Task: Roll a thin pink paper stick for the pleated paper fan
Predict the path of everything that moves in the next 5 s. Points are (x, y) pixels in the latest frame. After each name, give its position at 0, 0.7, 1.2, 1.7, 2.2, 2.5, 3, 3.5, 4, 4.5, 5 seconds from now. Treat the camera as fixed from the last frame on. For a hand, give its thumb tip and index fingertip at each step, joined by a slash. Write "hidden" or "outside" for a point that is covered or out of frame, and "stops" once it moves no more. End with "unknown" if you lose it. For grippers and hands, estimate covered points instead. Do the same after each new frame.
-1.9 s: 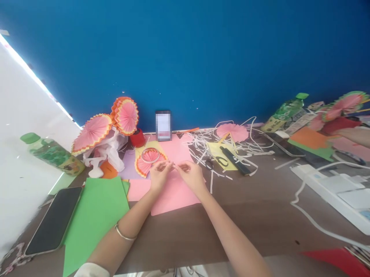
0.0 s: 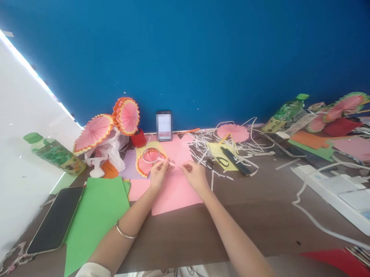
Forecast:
thin pink paper stick: (169, 163) (168, 163) (167, 163) (166, 161) (163, 162) (164, 162) (162, 163) (174, 160) (181, 159) (180, 165) (182, 166)
left hand: (167, 161)/(170, 160) (169, 161)/(169, 159) (169, 162)/(168, 159) (168, 160)/(176, 161) (171, 161)/(171, 160) (170, 161)/(172, 159) (160, 156)/(167, 156) (156, 155)/(162, 153) (166, 160)/(168, 162) (177, 168)/(182, 167) (177, 169)/(182, 167)
right hand: (182, 167)/(181, 169) (182, 167)/(181, 167) (183, 166)/(182, 167) (182, 166)/(181, 167) (183, 163)/(184, 165) (178, 165)/(179, 171) (180, 165)/(181, 171) (188, 160)/(189, 167) (199, 155)/(198, 157) (180, 167)/(175, 167) (181, 168)/(176, 168)

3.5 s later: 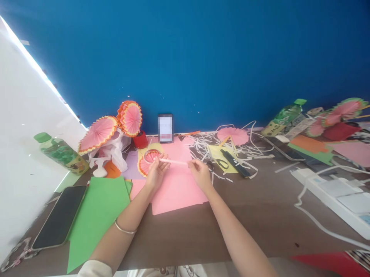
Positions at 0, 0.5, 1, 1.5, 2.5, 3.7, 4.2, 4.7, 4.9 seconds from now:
thin pink paper stick: (175, 162) (182, 161) (181, 166) (183, 168) (188, 167) (187, 168) (189, 170) stops
left hand: (157, 156)/(163, 154) (167, 162)/(169, 163) (178, 169)/(182, 168) (178, 170)/(183, 169) (174, 166)/(179, 172) (176, 168)/(181, 169) (177, 173)/(180, 175) stops
right hand: (188, 162)/(189, 168) (199, 157)/(198, 159) (181, 168)/(176, 168) (182, 169)/(176, 169) (180, 170)/(176, 170) (179, 167)/(180, 170) (179, 169)/(180, 173) stops

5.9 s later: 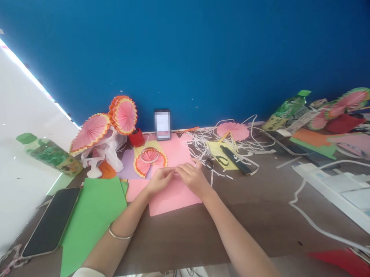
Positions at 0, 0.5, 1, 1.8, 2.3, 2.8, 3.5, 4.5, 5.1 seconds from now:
thin pink paper stick: (185, 168) (185, 168) (184, 167) (182, 166) (173, 160) (171, 159) (168, 158) (170, 166) (167, 166)
left hand: (176, 173)/(182, 170) (175, 173)/(181, 173) (174, 172)/(181, 172) (175, 169)/(179, 168) (164, 164)/(168, 165) (158, 161)/(161, 163) (171, 166)/(172, 162) (175, 169)/(177, 165) (173, 166)/(177, 166)
right hand: (179, 171)/(177, 173) (178, 171)/(177, 174) (178, 171)/(176, 172) (183, 164)/(180, 166) (204, 154)/(202, 155) (222, 153)/(224, 148) (185, 161)/(185, 159) (180, 168)/(176, 167) (184, 164)/(181, 164)

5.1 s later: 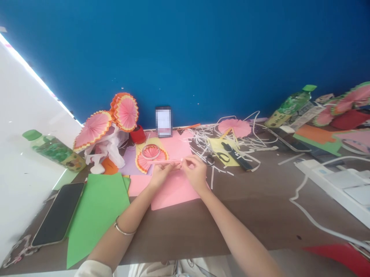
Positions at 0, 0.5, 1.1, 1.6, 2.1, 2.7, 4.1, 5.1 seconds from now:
thin pink paper stick: (168, 162) (161, 161) (174, 167) (174, 167) (166, 160) (176, 170) (174, 165) (184, 158)
left hand: (174, 163)/(178, 162) (175, 164)/(177, 164) (180, 170)/(183, 170) (180, 170)/(183, 170) (173, 164)/(175, 165) (176, 167)/(178, 168) (176, 165)/(176, 163) (179, 169)/(183, 172)
right hand: (185, 160)/(182, 161) (200, 154)/(197, 151) (183, 169)/(181, 170) (183, 169)/(182, 172) (180, 167)/(176, 168) (181, 176)/(179, 176) (176, 172)/(176, 174) (179, 167)/(179, 166)

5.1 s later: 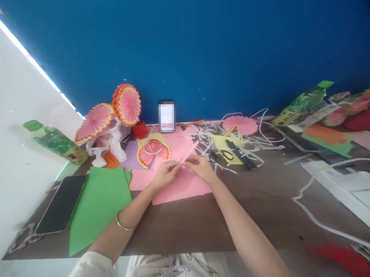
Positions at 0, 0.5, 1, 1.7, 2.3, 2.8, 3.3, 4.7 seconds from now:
thin pink paper stick: (187, 155) (186, 155) (185, 158) (182, 160) (184, 160) (184, 159) (183, 162) (181, 170)
right hand: (182, 163)/(182, 162) (182, 161)/(183, 163) (183, 158)/(184, 159) (182, 158)/(182, 160) (185, 157)/(186, 159) (187, 155)/(187, 158) (184, 158)/(184, 160) (189, 154)/(189, 159)

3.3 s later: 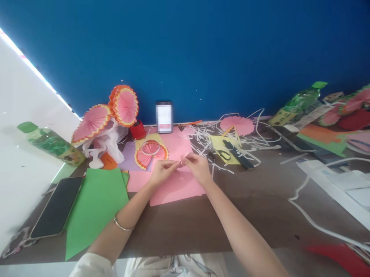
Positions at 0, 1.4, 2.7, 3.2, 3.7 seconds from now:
thin pink paper stick: (180, 162) (179, 171) (192, 165) (190, 160) hidden
left hand: (181, 164)/(182, 165) (183, 166)/(186, 167) (189, 175)/(186, 178) (177, 164)/(178, 160) (178, 167)/(182, 161)
right hand: (182, 158)/(182, 161) (187, 154)/(186, 159) (204, 147)/(201, 152) (208, 145)/(205, 149) (185, 143)/(183, 135)

